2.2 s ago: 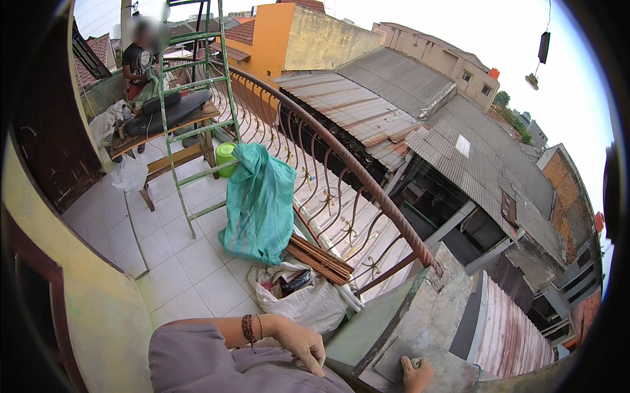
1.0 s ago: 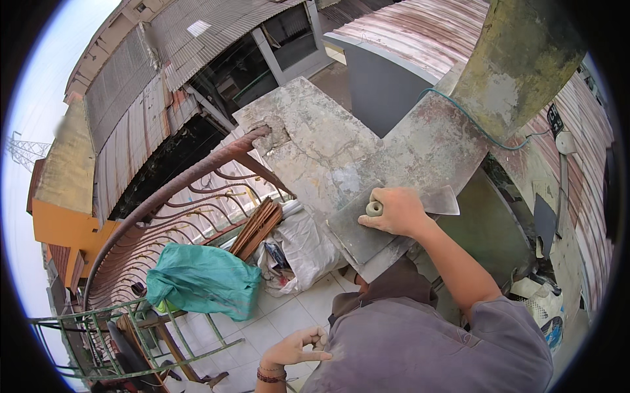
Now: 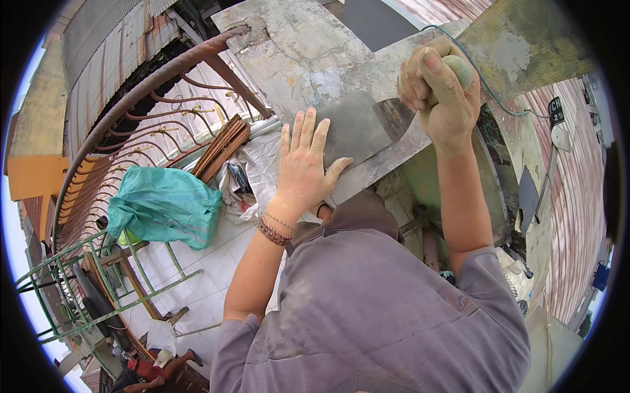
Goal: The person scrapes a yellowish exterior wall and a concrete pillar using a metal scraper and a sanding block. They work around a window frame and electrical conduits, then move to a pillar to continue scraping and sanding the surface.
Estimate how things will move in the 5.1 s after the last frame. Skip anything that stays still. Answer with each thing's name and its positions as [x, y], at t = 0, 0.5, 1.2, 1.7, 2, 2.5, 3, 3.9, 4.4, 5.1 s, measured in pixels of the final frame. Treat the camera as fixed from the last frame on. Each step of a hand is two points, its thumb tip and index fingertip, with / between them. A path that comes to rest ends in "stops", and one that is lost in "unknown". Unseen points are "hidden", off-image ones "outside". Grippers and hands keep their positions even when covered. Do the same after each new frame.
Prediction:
metal scraper with pale handle: [413, 98] [402, 98] [419, 102] [424, 91] [421, 87] [405, 94] hidden hidden [387, 128] [352, 151]
left hand: [346, 159]/[325, 123] [349, 165]/[326, 123] [355, 159]/[334, 121] [356, 156]/[339, 116] [356, 156]/[339, 114] [359, 152]/[341, 110] [364, 141]/[343, 105] [362, 150]/[343, 109] [346, 149]/[328, 112] [322, 152]/[306, 127]
right hand: [421, 53]/[419, 70] [373, 88]/[378, 92] [403, 94]/[397, 91] [408, 87]/[401, 80] [410, 90]/[401, 76] [396, 88]/[400, 85] [390, 87]/[395, 93] [393, 75]/[395, 74] [381, 110]/[371, 91] [343, 162]/[361, 134]

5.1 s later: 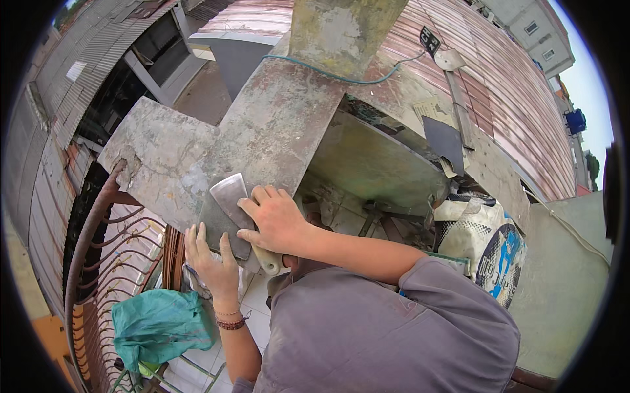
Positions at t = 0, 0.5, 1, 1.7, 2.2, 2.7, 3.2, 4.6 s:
metal scraper with pale handle: [246, 221] [318, 188] [450, 156] [444, 157] [420, 151] [421, 104] [397, 72] outside
grey worn sandpaper sheet: [222, 224] [243, 195] [399, 98] stops
left hand: [225, 237]/[202, 224] [211, 206]/[193, 192] [371, 95]/[361, 82] [352, 26]/[306, 7] [336, 112]/[316, 90] [339, 72]/[317, 45] outside [367, 48]/outside
right hand: [244, 234]/[245, 203] [319, 195]/[313, 175] [454, 157]/[448, 142] [445, 156]/[438, 145] [426, 142]/[414, 136] [427, 95]/[411, 97] [401, 70]/[390, 64] outside

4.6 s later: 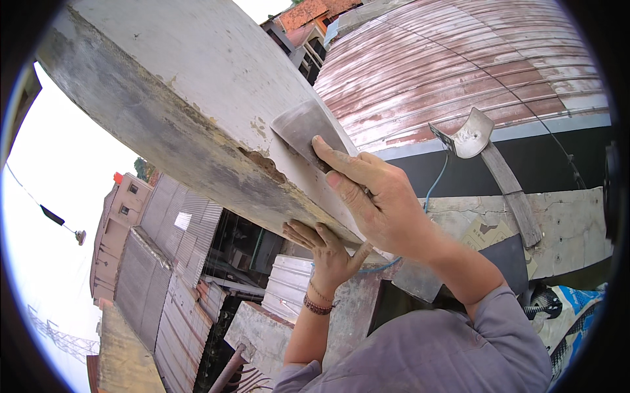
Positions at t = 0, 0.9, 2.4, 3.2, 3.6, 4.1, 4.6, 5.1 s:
metal scraper with pale handle: [330, 162] [328, 173] [293, 152] [296, 155] [275, 126] [286, 135] [232, 78] [281, 134]
right hand: [339, 190]/[325, 153] [334, 196]/[314, 156] [315, 189]/[291, 148] [296, 172]/[273, 129] [292, 157]/[268, 115] [285, 146]/[263, 110] [248, 112]/[224, 68] [287, 154]/[262, 112]

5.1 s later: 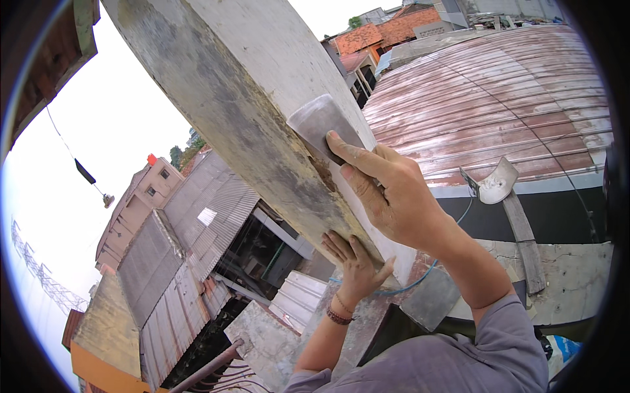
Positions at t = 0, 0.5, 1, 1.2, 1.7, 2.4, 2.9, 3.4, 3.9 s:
metal scraper with pale handle: [342, 153] [366, 186] [373, 191] [373, 189] [379, 212] [386, 234] [390, 245] [390, 257] [370, 262]
left hand: [394, 261]/[347, 234] [393, 262]/[349, 233] [394, 263]/[348, 236] [395, 263]/[347, 237] [391, 262]/[350, 236] [392, 261]/[351, 240] [372, 256]/[369, 250] [377, 254]/[372, 259] [360, 270]/[351, 240]
right hand: [344, 169]/[330, 133] [371, 208]/[359, 176] [376, 212]/[365, 178] [376, 213]/[367, 181] [381, 231]/[374, 199] [386, 254]/[382, 227] [387, 264]/[388, 231] [389, 283]/[392, 242] [375, 285]/[372, 247]

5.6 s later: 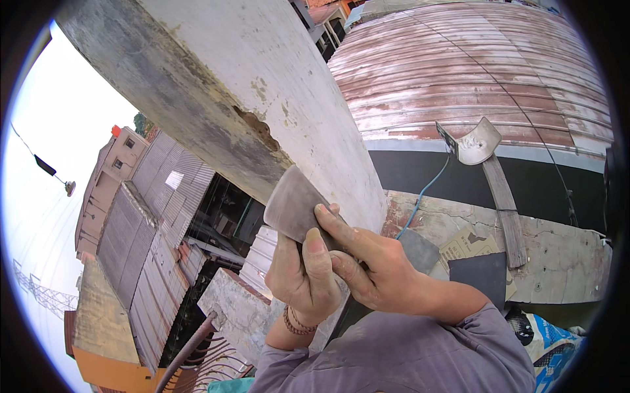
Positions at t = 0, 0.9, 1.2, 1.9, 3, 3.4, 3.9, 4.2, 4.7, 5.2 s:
metal scraper with pale handle: [315, 226] [316, 219] [313, 214] [311, 217] [307, 215] [306, 210] [301, 200] [303, 207] [296, 201] [303, 207]
left hand: [306, 237]/[295, 195] [306, 227]/[296, 189] [302, 226]/[296, 189] [295, 224]/[291, 190] [288, 215]/[300, 191] [292, 216]/[307, 194] [286, 209]/[309, 199] [286, 213]/[311, 204] [277, 209]/[304, 201] [284, 209]/[308, 196]
right hand: [326, 262]/[321, 208] [330, 250]/[321, 194] [326, 253]/[320, 197] [324, 252]/[320, 192] [319, 248]/[317, 192] [320, 248]/[316, 193] [319, 245]/[316, 189] [320, 250]/[315, 191] [318, 248]/[314, 187] [316, 246]/[315, 180]

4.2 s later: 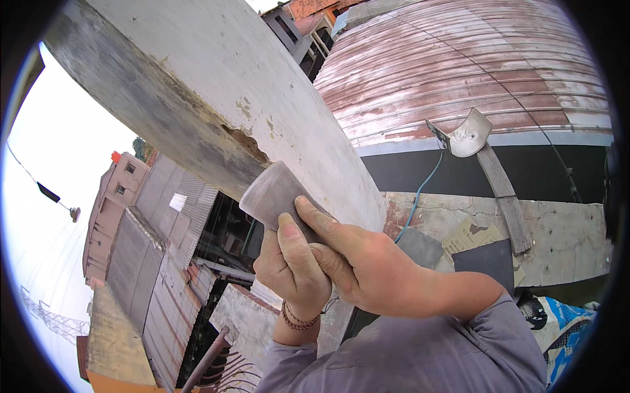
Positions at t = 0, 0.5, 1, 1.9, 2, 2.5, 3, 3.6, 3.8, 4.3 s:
metal scraper with pale handle: [296, 218] [289, 212] [295, 218] [293, 213] [294, 212] [293, 210] [289, 203] [291, 209] [291, 208] [340, 182]
left hand: [280, 224]/[304, 214] [272, 222]/[297, 212] [278, 220]/[301, 207] [280, 221]/[301, 205] [280, 220]/[303, 205] [280, 218]/[307, 210] [279, 215]/[303, 203] [279, 217]/[308, 211] [272, 218]/[302, 208] [277, 212]/[268, 190]
right hand: [316, 257]/[307, 202] [314, 255]/[305, 198] [312, 253]/[305, 191] [318, 252]/[306, 196] [317, 253]/[305, 196] [320, 252]/[305, 198] [315, 245]/[303, 190] [315, 252]/[302, 189] [318, 250]/[305, 186] [332, 210]/[330, 154]

